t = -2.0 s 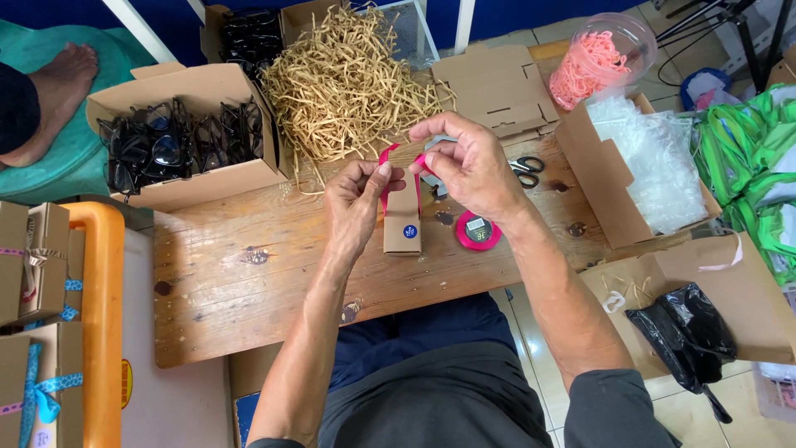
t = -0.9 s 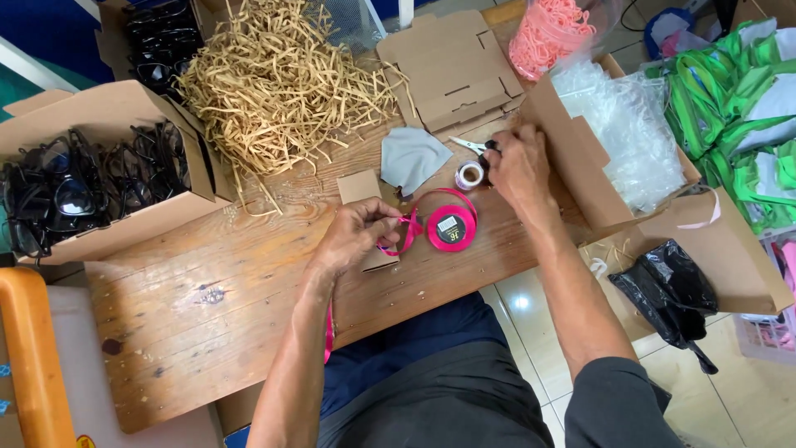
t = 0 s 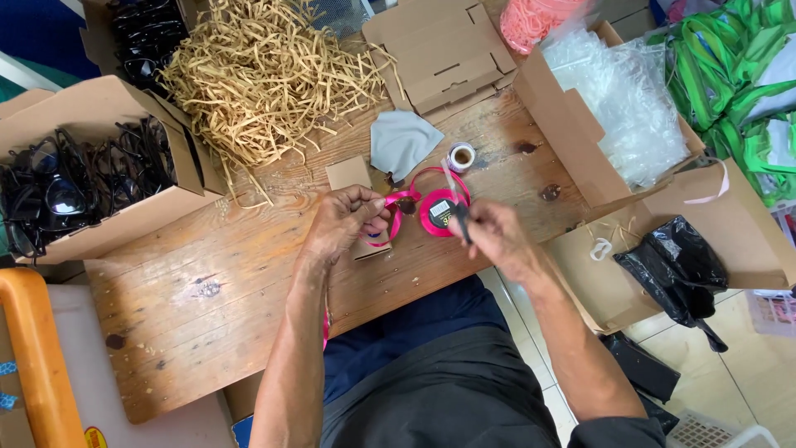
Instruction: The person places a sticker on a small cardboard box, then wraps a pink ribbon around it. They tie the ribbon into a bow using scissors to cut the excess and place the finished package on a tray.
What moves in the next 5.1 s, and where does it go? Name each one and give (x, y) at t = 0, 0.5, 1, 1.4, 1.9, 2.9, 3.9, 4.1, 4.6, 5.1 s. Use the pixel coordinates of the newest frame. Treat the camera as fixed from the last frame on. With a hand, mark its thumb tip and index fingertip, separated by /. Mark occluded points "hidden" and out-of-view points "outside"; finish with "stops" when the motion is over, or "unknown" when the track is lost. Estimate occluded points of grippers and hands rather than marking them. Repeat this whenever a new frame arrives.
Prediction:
small cardboard box with blue sticker: (357, 199) (357, 199) (357, 199) (357, 199) (357, 199) (357, 199) (357, 199) (357, 199) (357, 199) (340, 221)
length of pink ribbon: (392, 209) (388, 210) (388, 211) (388, 211) (389, 212) (393, 217) (388, 202) (391, 197) (353, 188) (330, 208)
black-handled scissors: (456, 208) (412, 228) (410, 226) (408, 225) (408, 226) (496, 143) (502, 144) stops
left hand: (384, 203)/(386, 202) (384, 204)/(385, 203) (384, 205)/(385, 205) (383, 206)/(385, 205) (383, 204)/(385, 205) (386, 203)/(386, 202) (345, 167)/(347, 150) (333, 230)/(326, 209) (316, 223)/(316, 207) (312, 218)/(312, 203)
right hand: (453, 224)/(458, 234) (410, 239)/(419, 258) (407, 238)/(415, 256) (408, 241)/(417, 256) (411, 242)/(420, 261) (500, 162)/(512, 157) (391, 211)/(396, 207) (394, 204)/(392, 197) (354, 200)/(352, 191) (345, 218)/(333, 204)

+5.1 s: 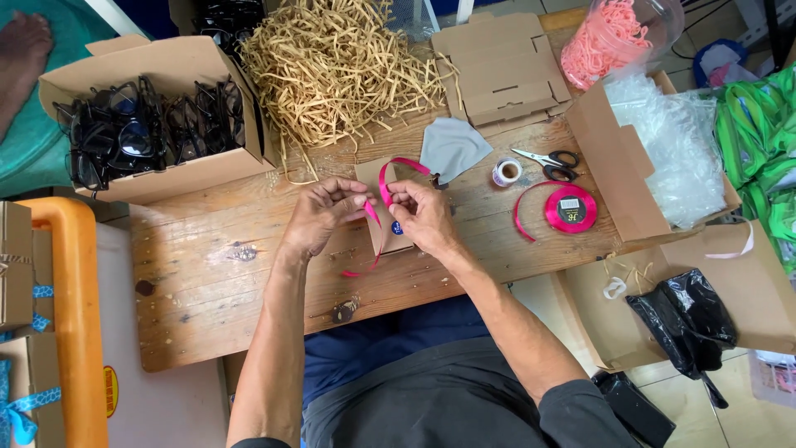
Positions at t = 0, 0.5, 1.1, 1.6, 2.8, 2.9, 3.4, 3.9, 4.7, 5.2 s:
small cardboard box with blue sticker: (384, 209) (378, 203) (378, 204) (378, 204) (390, 192) (390, 193) (390, 201) (393, 205) (386, 205) (386, 216)
length of pink ribbon: (383, 193) (361, 216) (401, 181) (414, 176) (425, 168) (425, 169) (405, 171) (371, 162) (379, 161) (351, 174)
left hand: (367, 198)/(368, 185) (349, 200)/(354, 176) (349, 191)/(344, 159) (336, 180)/(321, 151) (324, 180)/(304, 138) (317, 176)/(305, 142) (344, 163)/(351, 159) (372, 160)/(373, 166) (386, 180)/(343, 149) (396, 203)/(377, 183)
right hand: (393, 206)/(384, 191) (395, 185)/(397, 182) (400, 144)/(400, 146) (433, 125)/(427, 119) (453, 113)/(467, 112) (456, 113)/(466, 114) (404, 146)/(406, 146) (386, 135)/(382, 137) (383, 132)/(381, 130) (339, 141)/(336, 140)

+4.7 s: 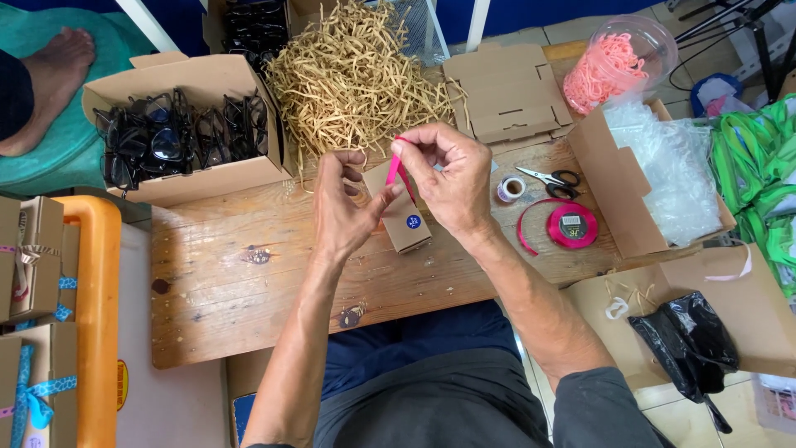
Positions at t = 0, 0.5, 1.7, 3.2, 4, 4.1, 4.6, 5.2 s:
small cardboard box with blue sticker: (399, 209) (395, 225) (383, 211) stops
length of pink ribbon: (396, 168) (370, 178) (402, 194) (358, 197) (343, 216) stops
left hand: (399, 188)/(360, 158) (406, 213)/(388, 194) (397, 227)/(377, 198) (338, 214)/(320, 200) (346, 216)/(324, 193) stops
right hand: (400, 142)/(398, 140) (360, 148)/(358, 147) (425, 154)/(430, 151) (393, 260)/(394, 226) (415, 228)/(413, 221) (419, 225)/(417, 219) (421, 233)/(413, 223) (361, 273)/(383, 172)

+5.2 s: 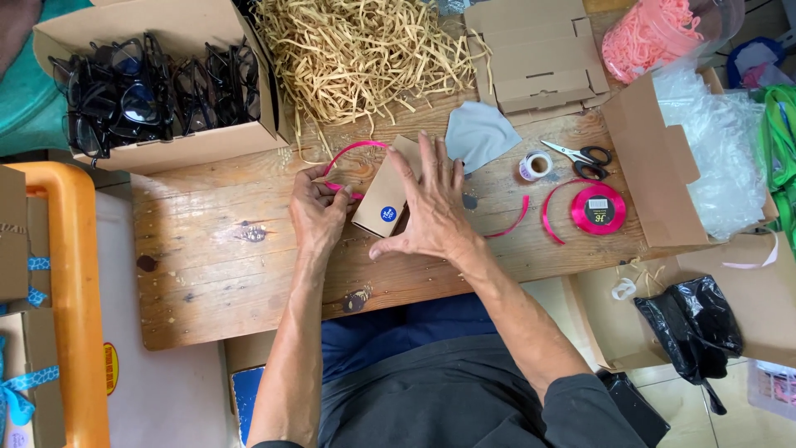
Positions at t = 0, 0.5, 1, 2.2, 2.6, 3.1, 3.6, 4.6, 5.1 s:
small cardboard box with blue sticker: (388, 189) (404, 183) (389, 213) (384, 200) (393, 204) (393, 204) (404, 211) (403, 216) (396, 203)
length of pink ribbon: (346, 192) (355, 195) (355, 193) (340, 174) (358, 186) (366, 193) (376, 192) (404, 170) (415, 167)
left hand: (349, 189)/(326, 168) (346, 187)/(325, 168) (343, 186)/(321, 168) (301, 126)/(286, 119) (317, 124)/(304, 116) (317, 128)/(312, 119) (374, 141)/(377, 146) (401, 186)/(386, 153) (406, 239)/(362, 184)
right hand: (366, 259)/(393, 147) (388, 235)/(412, 131) (387, 281)/(385, 187) (375, 268)/(383, 180) (454, 252)/(456, 222) (507, 247)/(501, 245) (464, 195)/(475, 155) (399, 145)/(414, 123) (411, 132)/(417, 121)

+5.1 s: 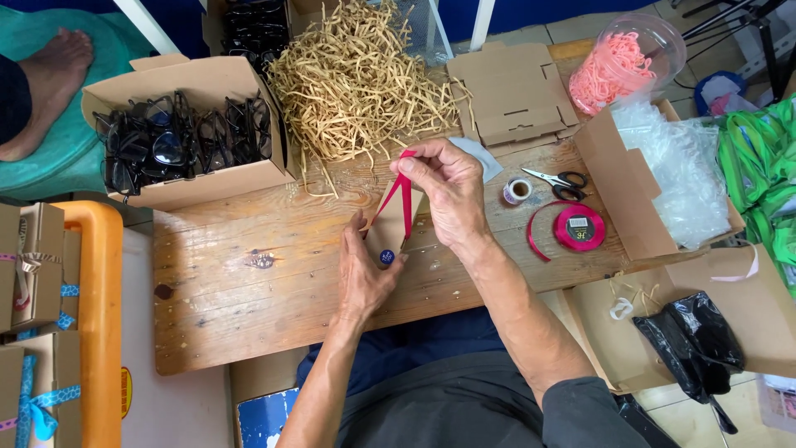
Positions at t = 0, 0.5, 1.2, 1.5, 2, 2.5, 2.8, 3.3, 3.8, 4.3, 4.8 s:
small cardboard box with blue sticker: (392, 227) (386, 231) (383, 233) (384, 235) (386, 235) (391, 227) (394, 227) (396, 225) (392, 222) (388, 223) (375, 230)
length of pink ribbon: (403, 189) (381, 207) (375, 216) (379, 211) (384, 195) (370, 181) (358, 207) (365, 199) (376, 196) (396, 215) (399, 215)
left hand: (402, 258)/(360, 210) (401, 262)/(376, 216) (393, 264)/(375, 221) (400, 263)/(378, 214) (375, 209)/(386, 204) (369, 196)/(380, 195) (381, 213)/(390, 229) (400, 217)/(396, 237) (393, 209)/(396, 233) (403, 217)/(402, 212) (376, 215)/(383, 220)
right hand: (398, 160)/(403, 151) (367, 185)/(371, 174) (355, 195)/(359, 183) (363, 185)/(365, 174) (375, 168)/(375, 157) (381, 163)/(386, 149) (350, 180)/(344, 172) (347, 172)/(340, 166) (393, 199)/(380, 173) (402, 214)/(398, 202) (394, 209)/(381, 199)

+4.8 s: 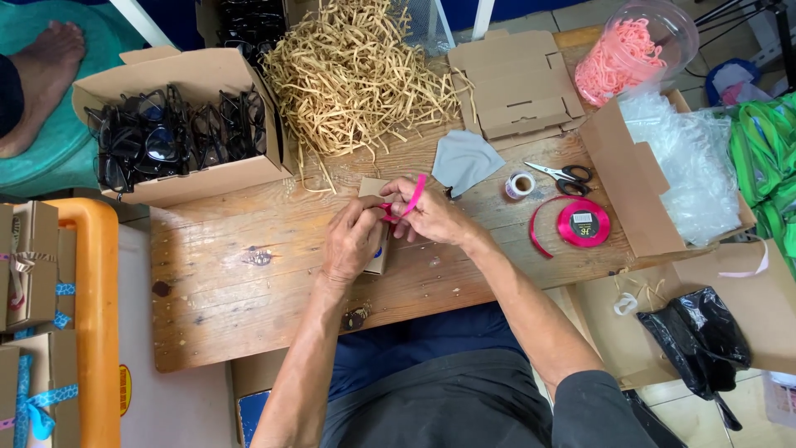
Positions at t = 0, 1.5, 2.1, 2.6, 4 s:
length of pink ribbon: (398, 212) (385, 219) (369, 214) (363, 231) (360, 222)
left hand: (374, 212)/(381, 217) (368, 209)/(370, 218) (346, 202)/(339, 209) (322, 210)/(320, 212) (324, 213)/(327, 216)
right hand: (393, 205)/(379, 196) (381, 203)/(369, 192) (406, 211)/(399, 206) (396, 234)/(400, 240) (383, 228)/(368, 207)

